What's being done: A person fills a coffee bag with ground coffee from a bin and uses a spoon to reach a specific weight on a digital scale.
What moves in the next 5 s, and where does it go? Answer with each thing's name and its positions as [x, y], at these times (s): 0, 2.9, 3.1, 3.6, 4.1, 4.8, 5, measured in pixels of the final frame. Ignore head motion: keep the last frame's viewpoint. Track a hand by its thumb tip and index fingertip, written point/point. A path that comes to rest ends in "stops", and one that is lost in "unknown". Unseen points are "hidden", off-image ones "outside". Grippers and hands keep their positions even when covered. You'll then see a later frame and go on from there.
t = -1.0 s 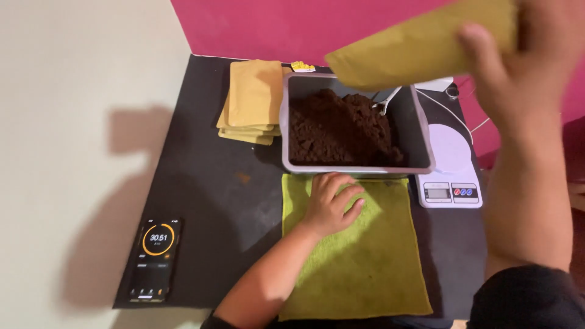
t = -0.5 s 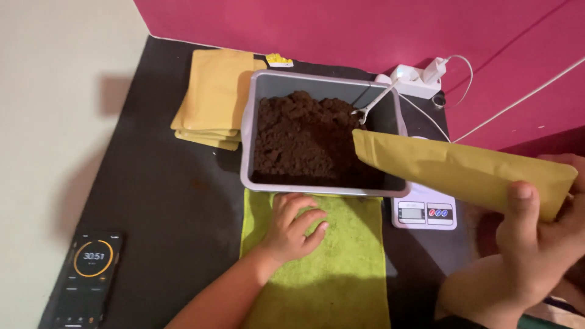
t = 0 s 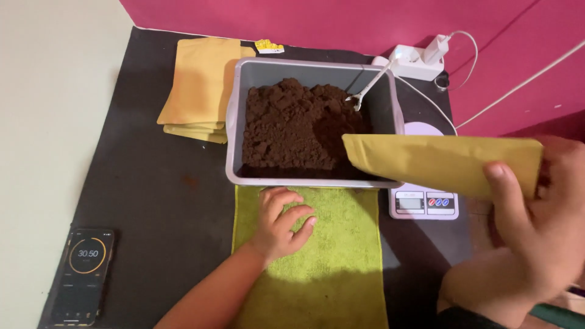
yellow kraft coffee pouch: [441, 163] [460, 160] [429, 102] [340, 220] [379, 298] [348, 186] [369, 227]
left hand: [313, 215]/[309, 210] [326, 227]/[328, 223] [324, 236]/[318, 235] outside/[346, 248] outside/[412, 304] [312, 273]/[296, 252] [320, 290]/[306, 273]
right hand: [498, 160]/[534, 148] [522, 163]/[539, 162] [546, 140]/[551, 166] [372, 202]/[364, 204] [368, 257]/[378, 224] [345, 297]/[338, 266] [342, 297]/[336, 292]

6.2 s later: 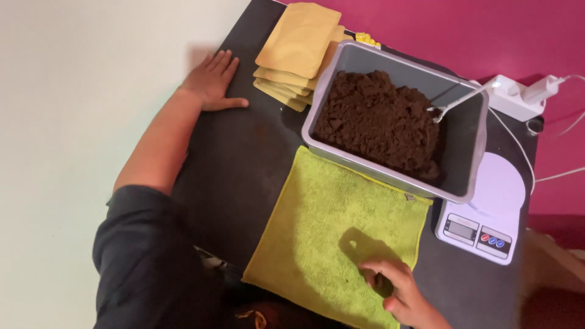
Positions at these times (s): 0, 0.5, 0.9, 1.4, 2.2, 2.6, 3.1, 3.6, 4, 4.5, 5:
left hand: [247, 103]/[237, 59] [248, 125]/[244, 82] [248, 112]/[236, 78] [235, 147]/[193, 119] [271, 156]/[275, 115] [261, 152]/[281, 117] [264, 145]/[289, 106] [267, 174]/[233, 123] [285, 163]/[243, 117] [298, 152]/[264, 107] [294, 150]/[262, 107]
right hand: [389, 304]/[357, 270] [386, 307]/[352, 269] [385, 309]/[353, 269] [382, 321]/[348, 274] [388, 312]/[351, 269] [360, 317]/[353, 262] [362, 316]/[351, 261] [385, 311]/[355, 259] [400, 311]/[364, 260] [380, 315]/[362, 256] [384, 304]/[365, 257]

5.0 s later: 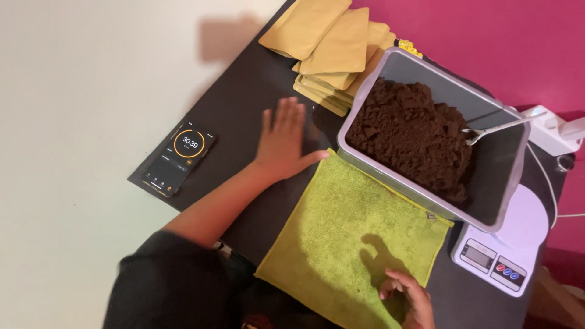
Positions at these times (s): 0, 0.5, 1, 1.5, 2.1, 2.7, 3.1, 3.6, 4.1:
left hand: [329, 154]/[300, 104] [314, 153]/[294, 106] [274, 163]/[272, 120] [292, 115]/[282, 84] [283, 112]/[277, 82] [324, 153]/[295, 101] [331, 158]/[311, 110] [317, 147]/[314, 99] [326, 162]/[315, 112]
right hand: [407, 327]/[386, 273] outside/[385, 273] outside/[383, 275] outside/[380, 276] [408, 328]/[381, 277] outside/[379, 276] outside/[373, 277] outside/[374, 276] outside/[373, 279]

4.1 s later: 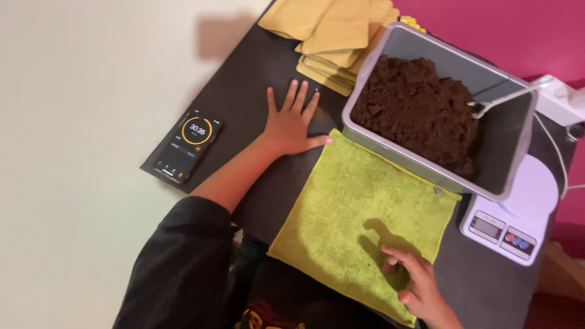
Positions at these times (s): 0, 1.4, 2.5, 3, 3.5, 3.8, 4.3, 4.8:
left hand: [332, 141]/[318, 93] [325, 165]/[299, 111] [309, 104]/[313, 106] [330, 153]/[312, 102] [319, 118]/[318, 115] [317, 114]/[312, 119] [321, 115]/[316, 120] [316, 119]/[312, 122]
right hand: [404, 297]/[382, 251] [397, 301]/[374, 258] [393, 293]/[379, 253] [396, 298]/[378, 255] [391, 300]/[379, 247] [392, 303]/[380, 249] [392, 304]/[380, 248] [394, 292]/[382, 247]

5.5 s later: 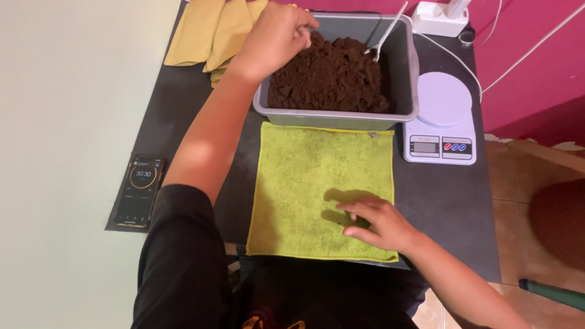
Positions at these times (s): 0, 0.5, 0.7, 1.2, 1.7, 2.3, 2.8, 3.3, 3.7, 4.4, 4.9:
left hand: [299, 31]/[317, 26] [236, 95]/[236, 88] [227, 113]/[227, 105] [255, 130]/[239, 96] [265, 144]/[261, 116] [267, 152]/[230, 125] [247, 125]/[249, 115] [242, 114]/[240, 123] [245, 113]/[238, 118] [307, 26]/[298, 32] [309, 35]/[312, 13]
right hand: [345, 232]/[337, 209] [340, 233]/[333, 210] [340, 233]/[334, 209] [343, 238]/[333, 209] [344, 242]/[333, 206] [345, 246]/[332, 206] [337, 245]/[332, 208] [336, 249]/[330, 209] [331, 243]/[329, 211] stops

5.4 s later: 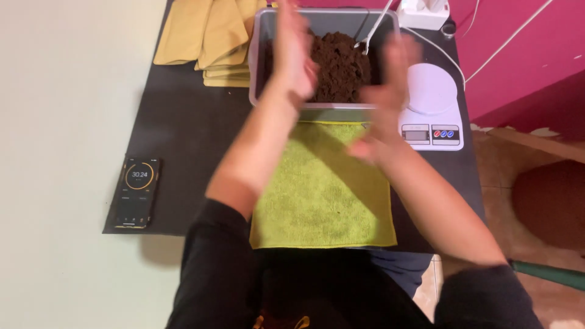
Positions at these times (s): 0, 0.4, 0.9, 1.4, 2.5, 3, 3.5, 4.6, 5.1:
long metal spoon: [376, 26] [376, 26] [376, 26] [358, 16] [348, 37] [310, 42] [309, 25] [282, 60] [301, 73]
left hand: [280, 1]/[296, 4] [297, 29]/[324, 18] [289, 124]/[294, 119] [299, 133]/[297, 116] [297, 130]/[294, 113] stops
right hand: [367, 82]/[392, 47] [320, 60]/[309, 29] [383, 24]/[378, 2] [374, 11]/[377, 20] [365, 27]/[356, 38] [318, 37]/[317, 45] [325, 16]/[315, 22] [291, 54]/[291, 61] [310, 62]/[311, 71]

